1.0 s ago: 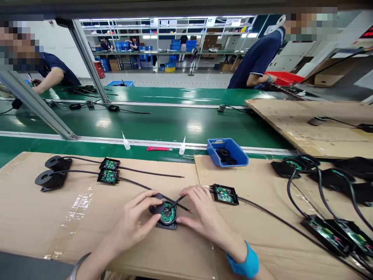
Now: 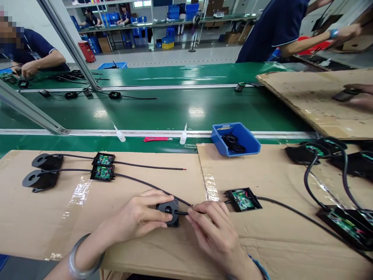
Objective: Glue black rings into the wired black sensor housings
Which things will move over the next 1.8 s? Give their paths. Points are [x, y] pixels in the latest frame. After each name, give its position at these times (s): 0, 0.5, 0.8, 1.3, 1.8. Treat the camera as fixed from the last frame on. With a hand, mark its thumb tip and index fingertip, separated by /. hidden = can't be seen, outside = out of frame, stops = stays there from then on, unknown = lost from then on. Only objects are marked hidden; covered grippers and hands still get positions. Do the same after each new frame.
left hand: [165, 222]/[173, 221] [168, 219]/[173, 221] [170, 225]/[170, 225] [152, 228]/[174, 211] [134, 193]/[145, 168]
right hand: [194, 213]/[187, 213] [194, 215]/[187, 214] [186, 237]/[174, 228] [179, 240]/[168, 227] [176, 245]/[166, 222]

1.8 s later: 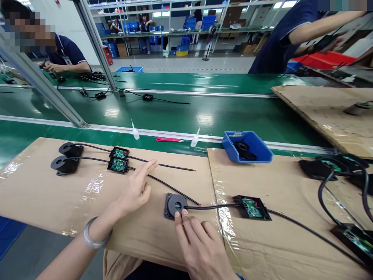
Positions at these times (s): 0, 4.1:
right hand: [187, 232]/[176, 213] [320, 157]/[335, 154]

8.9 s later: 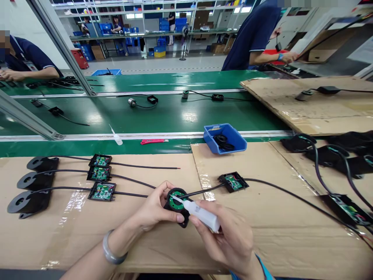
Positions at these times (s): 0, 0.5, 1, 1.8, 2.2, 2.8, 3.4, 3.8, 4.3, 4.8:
wired black sensor housing: [177, 204] [177, 205] [177, 205] [169, 178] [173, 183] [173, 184] [175, 191] [175, 191] [175, 186] [177, 181]
white glue bottle: [201, 215] [199, 214] [200, 211] [233, 150] [187, 135] [177, 137] stops
black ring: hidden hidden hidden hidden hidden hidden hidden [184, 180] [169, 179] [175, 178]
left hand: [186, 223]/[175, 195] [187, 227]/[176, 198] [186, 227]/[176, 198] [177, 185]/[172, 168] [180, 191]/[178, 174] [177, 187]/[174, 167] [160, 169]/[163, 161] [175, 188]/[190, 172] [173, 188]/[171, 173] [175, 185]/[181, 183]
right hand: [196, 215]/[196, 206] [194, 215]/[191, 206] [194, 212]/[191, 204] [231, 153]/[234, 145] [180, 133]/[181, 133] [183, 135]/[185, 130] [210, 135]/[211, 135] [183, 173]/[181, 179] [182, 188]/[186, 181] [197, 181]/[190, 180]

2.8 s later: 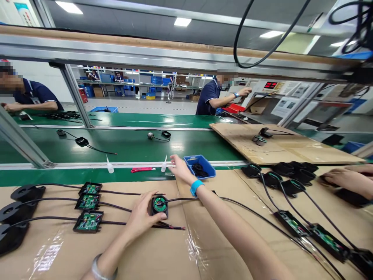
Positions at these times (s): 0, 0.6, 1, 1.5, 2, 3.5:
black ring: hidden hidden [168, 201] [156, 202] [161, 200] [162, 202]
left hand: [164, 211]/[161, 193] [149, 193]/[152, 185] [161, 209]/[172, 193] [159, 211]/[158, 197] [161, 207]/[166, 206] [164, 210]/[168, 208]
right hand: [169, 164]/[171, 160] [189, 164]/[190, 165] [167, 193]/[166, 201] [168, 212]/[171, 205] [180, 204]/[174, 202] [178, 210]/[171, 209]

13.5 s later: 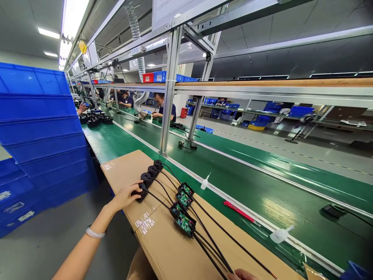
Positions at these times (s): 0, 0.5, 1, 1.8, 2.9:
wired black sensor housing: [146, 180] [146, 180] [147, 180] [144, 154] [148, 149]
black ring: [146, 177] [146, 177] [146, 177] hidden [148, 146]
wired black sensor housing: [140, 191] [142, 189] [143, 190] [138, 154] [143, 147]
black ring: [140, 187] [141, 185] hidden hidden [143, 144]
wired black sensor housing: [153, 172] [153, 172] [151, 172] [149, 154] [154, 150]
left hand: [139, 195]/[139, 195] [143, 197]/[137, 179] [141, 199]/[147, 180] [134, 159]/[142, 151] [143, 151]/[142, 141]

